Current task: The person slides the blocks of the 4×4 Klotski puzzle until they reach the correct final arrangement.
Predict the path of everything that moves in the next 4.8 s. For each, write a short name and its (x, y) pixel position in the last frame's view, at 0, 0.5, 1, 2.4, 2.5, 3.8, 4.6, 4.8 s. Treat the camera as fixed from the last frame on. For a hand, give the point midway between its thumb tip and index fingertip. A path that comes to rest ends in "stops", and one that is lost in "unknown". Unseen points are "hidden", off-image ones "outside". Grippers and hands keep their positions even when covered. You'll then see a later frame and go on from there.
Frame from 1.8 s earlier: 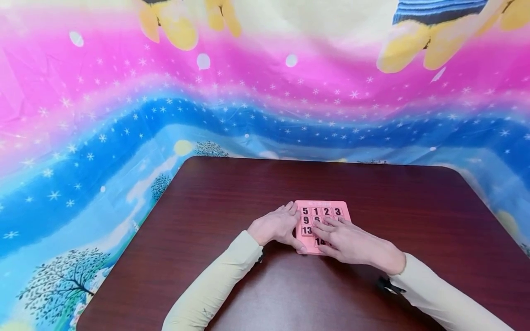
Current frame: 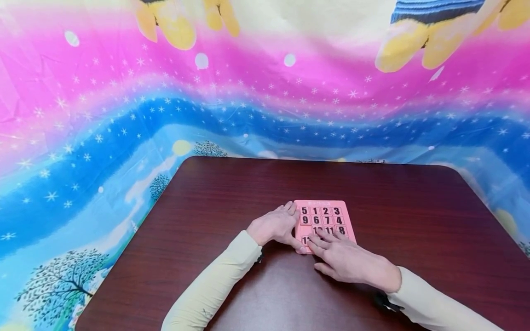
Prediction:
right hand: (314, 256) (316, 248) (311, 233) (310, 242) (311, 238) (309, 228) (317, 225) (320, 222)

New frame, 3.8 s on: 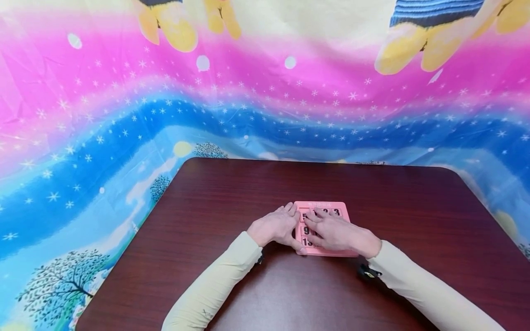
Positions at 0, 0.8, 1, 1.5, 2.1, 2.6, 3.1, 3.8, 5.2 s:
right hand: (309, 229) (317, 226) (320, 223) (316, 223) (310, 222) (325, 221) (327, 222) (322, 222) (341, 220)

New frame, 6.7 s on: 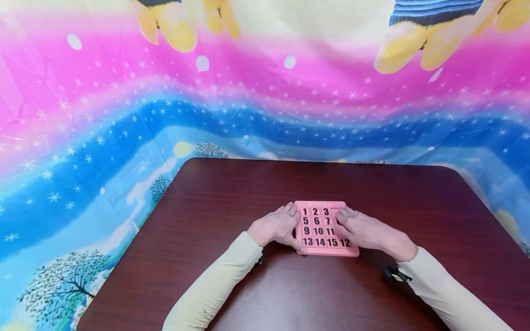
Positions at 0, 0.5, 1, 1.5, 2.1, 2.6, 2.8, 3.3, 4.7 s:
pink number 8 tile: hidden hidden hidden hidden (343, 232) (343, 231) (343, 231) (341, 226) (340, 221)
right hand: (339, 222) (341, 233) (342, 232) (341, 228) (343, 225) (347, 239) (347, 243) (346, 240) (350, 251)

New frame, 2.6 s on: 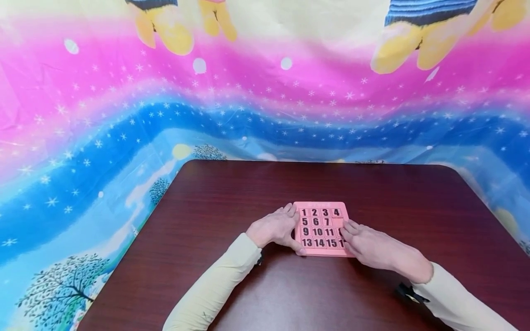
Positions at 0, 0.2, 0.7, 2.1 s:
pink number 8 tile: (341, 232) (341, 231) (340, 227) (338, 221)
right hand: (345, 239) (346, 243) (345, 240) (348, 252)

